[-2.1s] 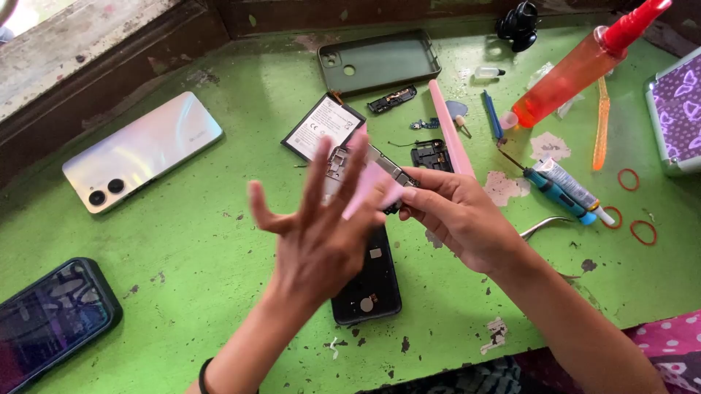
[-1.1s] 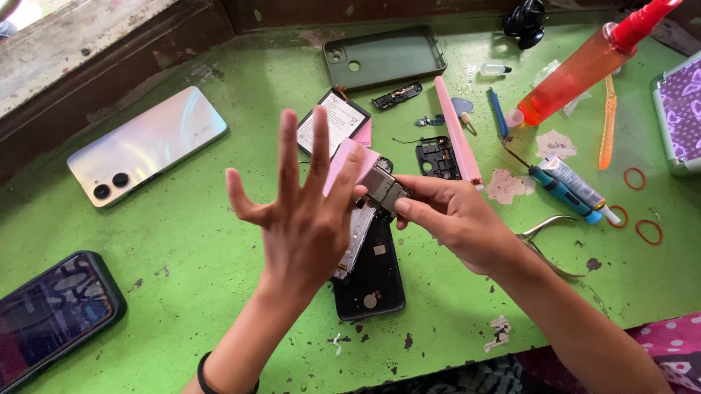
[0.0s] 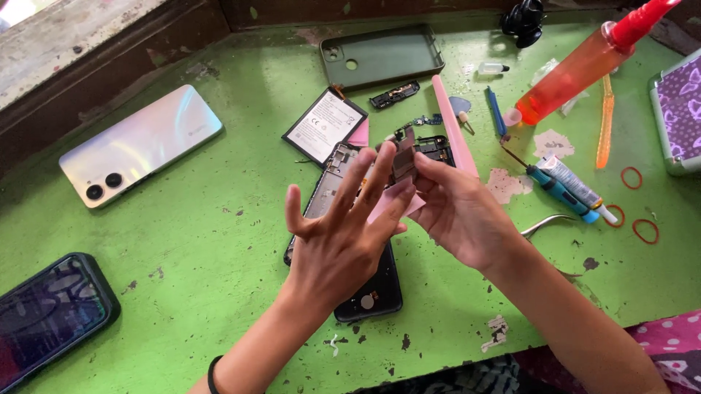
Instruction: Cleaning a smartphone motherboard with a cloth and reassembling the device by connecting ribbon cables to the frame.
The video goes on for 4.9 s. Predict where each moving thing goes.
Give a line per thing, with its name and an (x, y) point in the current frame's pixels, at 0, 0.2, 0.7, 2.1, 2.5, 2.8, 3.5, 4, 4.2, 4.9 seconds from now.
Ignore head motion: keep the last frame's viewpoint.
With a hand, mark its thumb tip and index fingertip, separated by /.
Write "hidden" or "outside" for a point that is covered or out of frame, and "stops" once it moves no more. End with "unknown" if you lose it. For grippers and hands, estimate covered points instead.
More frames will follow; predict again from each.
smartphone motherboard: (399, 162) (396, 151) (391, 168) (386, 164) (396, 160) (394, 164) (373, 201) (379, 210) (383, 210) (383, 223)
pink cleaning cloth: (394, 204) (375, 193) (353, 170) (369, 185) (383, 196) (380, 191) (348, 175) (340, 175) (346, 183) (361, 202)
left hand: (402, 213)/(411, 175) (383, 204)/(386, 173) (349, 197)/(355, 157) (378, 204)/(381, 169) (393, 205)/(397, 180) (384, 204)/(398, 178) (353, 184)/(363, 157) (314, 172)/(343, 168) (346, 178)/(364, 174) (370, 197)/(367, 177)
right hand: (418, 161)/(392, 158) (417, 162)/(407, 165) (413, 167)/(408, 167) (404, 179)/(401, 181) (413, 171)/(410, 173) (410, 178)/(407, 179) (389, 201)/(385, 199) (382, 194)/(369, 192) (380, 197)/(369, 195) (381, 205)/(370, 201)

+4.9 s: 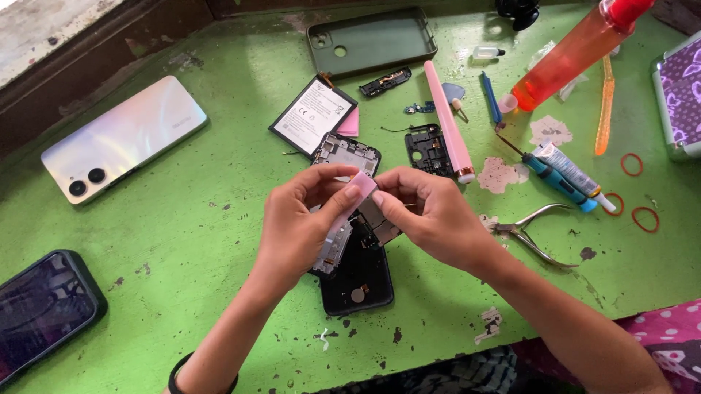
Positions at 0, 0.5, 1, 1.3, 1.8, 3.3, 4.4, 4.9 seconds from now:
smartphone motherboard: (376, 216) (373, 208) (355, 178) (346, 167) (349, 174) (371, 195) (374, 187) (368, 184)
pink cleaning cloth: (353, 195) (336, 177) (394, 173) (385, 177) (418, 149) (371, 174) (403, 154) (379, 170)
left hand: (362, 189)/(358, 169) (328, 166)/(336, 149) (290, 166)/(349, 167) (342, 173)/(354, 157) (341, 178)/(356, 163) (354, 197)/(373, 181) (357, 194)/(377, 169) (353, 192)/(371, 164)
right hand: (374, 197)/(363, 194) (375, 195)/(359, 191) (387, 194)/(367, 194) (392, 168)/(394, 129) (425, 151)/(420, 148) (389, 176)/(375, 180) (408, 164)/(410, 155) (397, 174)/(381, 167)

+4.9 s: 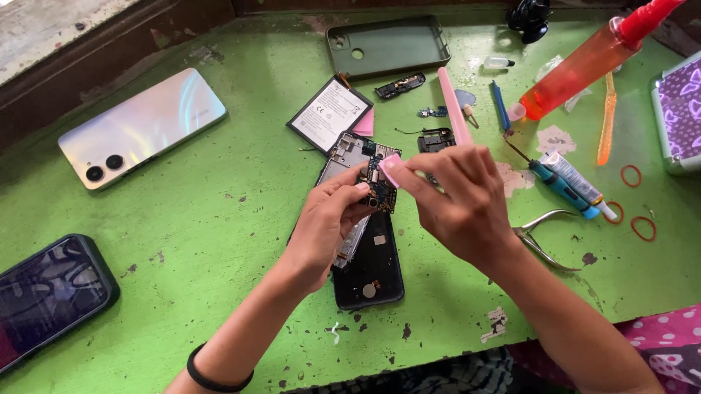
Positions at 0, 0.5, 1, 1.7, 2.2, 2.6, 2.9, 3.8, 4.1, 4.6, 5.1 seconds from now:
smartphone motherboard: (379, 181) (376, 178) (375, 176) (359, 171) (363, 174) (356, 160) (361, 161) (332, 157) stops
pink cleaning cloth: (390, 167) (390, 170) (371, 194) (401, 153) (411, 191) (411, 191) (411, 191) (399, 196) (395, 198) (392, 96) (377, 140)
orange toothbrush: (608, 118) (608, 118) (608, 118) (608, 118) (673, 54) (598, 97) (683, 113) (331, 172) (341, 213) (343, 211) (341, 188)
left hand: (365, 188)/(382, 162) (363, 187)/(376, 164) (361, 188)/(368, 161) (340, 177)/(355, 157) (348, 187)/(359, 159) (343, 174)/(351, 135) (341, 170)/(353, 128) (336, 149)/(360, 171) (358, 171)/(381, 218) (357, 171)/(371, 215) (358, 185)/(359, 197)
right hand: (408, 171)/(394, 164) (402, 174)/(391, 167) (385, 202)/(374, 194) (415, 163)/(405, 153) (683, 76)/(655, 102) (599, 133)/(593, 134) (673, 146)/(681, 128) (375, 206)/(364, 196) (415, 214)/(397, 201) (402, 122)/(397, 108) (392, 154)/(388, 123)

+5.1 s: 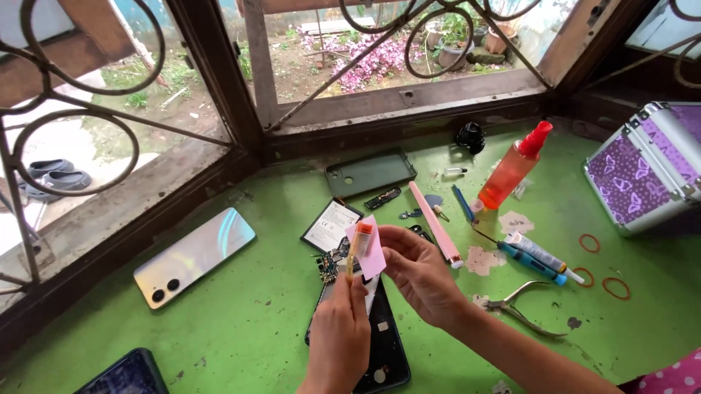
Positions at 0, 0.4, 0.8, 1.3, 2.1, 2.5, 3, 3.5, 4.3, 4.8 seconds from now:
pink cleaning cloth: (369, 247) (388, 250) (394, 246) (396, 227) (381, 242) (390, 245) (402, 232) (392, 232) (378, 235) (370, 244)
orange toothbrush: (348, 287) (362, 290) (368, 290) (343, 279) (366, 293) (366, 314) (367, 310) (355, 300) stops
left hand: (360, 283)/(363, 293) (373, 293)/(371, 299) (383, 294)/(387, 315) (356, 274)/(368, 301) (379, 286)/(383, 317) (385, 290)/(385, 321) (379, 285)/(383, 318) (368, 280)/(379, 298) (361, 278)/(368, 307) (361, 279)/(368, 308)
right hand: (381, 257)/(376, 234) (390, 245)/(383, 254) (388, 246)/(388, 262) (405, 225)/(379, 216) (383, 262)/(378, 241) (392, 243)/(381, 257) (404, 224)/(391, 248) (396, 237)/(397, 230) (392, 242)/(380, 244) (394, 251)/(372, 263)

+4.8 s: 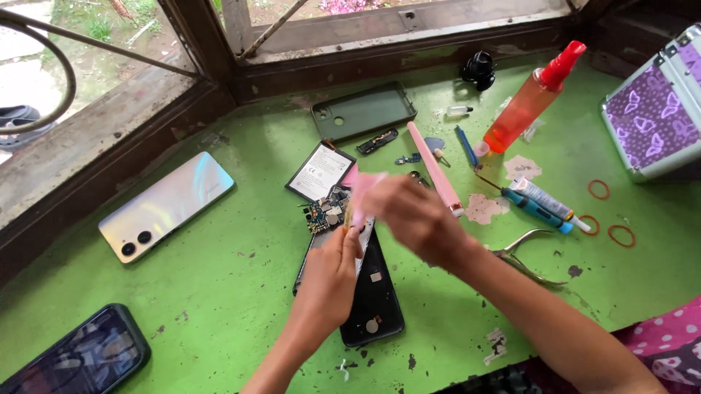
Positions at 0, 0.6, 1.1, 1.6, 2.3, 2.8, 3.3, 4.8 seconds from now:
pink cleaning cloth: (364, 192) (378, 182) (373, 183) (379, 182) (370, 187) (377, 188) (387, 170) (434, 123)
orange toothbrush: (344, 250) (354, 285) (357, 279) (351, 277) (351, 275) (344, 274) (341, 264) (435, 131)
left hand: (354, 230)/(362, 261) (367, 240)/(351, 271) (368, 235)/(363, 268) (363, 236)/(358, 272) (364, 236)/(356, 268) (358, 234)/(352, 269) (353, 225)/(348, 264) (342, 216)/(324, 195)
right hand: (391, 198)/(366, 212) (390, 193)/(378, 192) (385, 195)/(376, 194) (398, 187)/(382, 193) (383, 200)/(376, 196) (387, 197)/(373, 198) (400, 175)/(387, 164) (445, 150)/(434, 140)

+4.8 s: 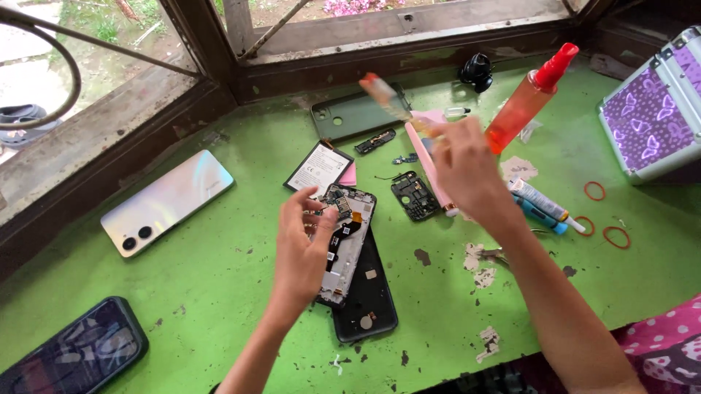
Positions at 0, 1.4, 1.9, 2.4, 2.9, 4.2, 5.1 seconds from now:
smartphone motherboard: (330, 212) (327, 198) (337, 217) (317, 207) (319, 199) (304, 201) (309, 200)
orange toothbrush: (429, 129) (442, 147) stops
phone frame with ribbon cable: (342, 245) (349, 227) (413, 201) (387, 224) (386, 233) (383, 234) (380, 249)
blue screwdriver: (535, 212) (535, 212) (535, 212) (535, 212) (507, 199) (406, 188) (387, 199)
left hand: (336, 210)/(318, 190) (313, 211)/(304, 193) (325, 218)/(322, 203) (304, 208)/(298, 194) (301, 203)/(298, 190) (287, 204)/(287, 190) (294, 201)/(294, 183)
right hand: (438, 148)/(428, 139) (368, 195)/(364, 179) (423, 162)/(414, 144) (395, 198)/(390, 182) (504, 215)/(499, 198) (387, 206)/(398, 194) (375, 213)/(374, 187)

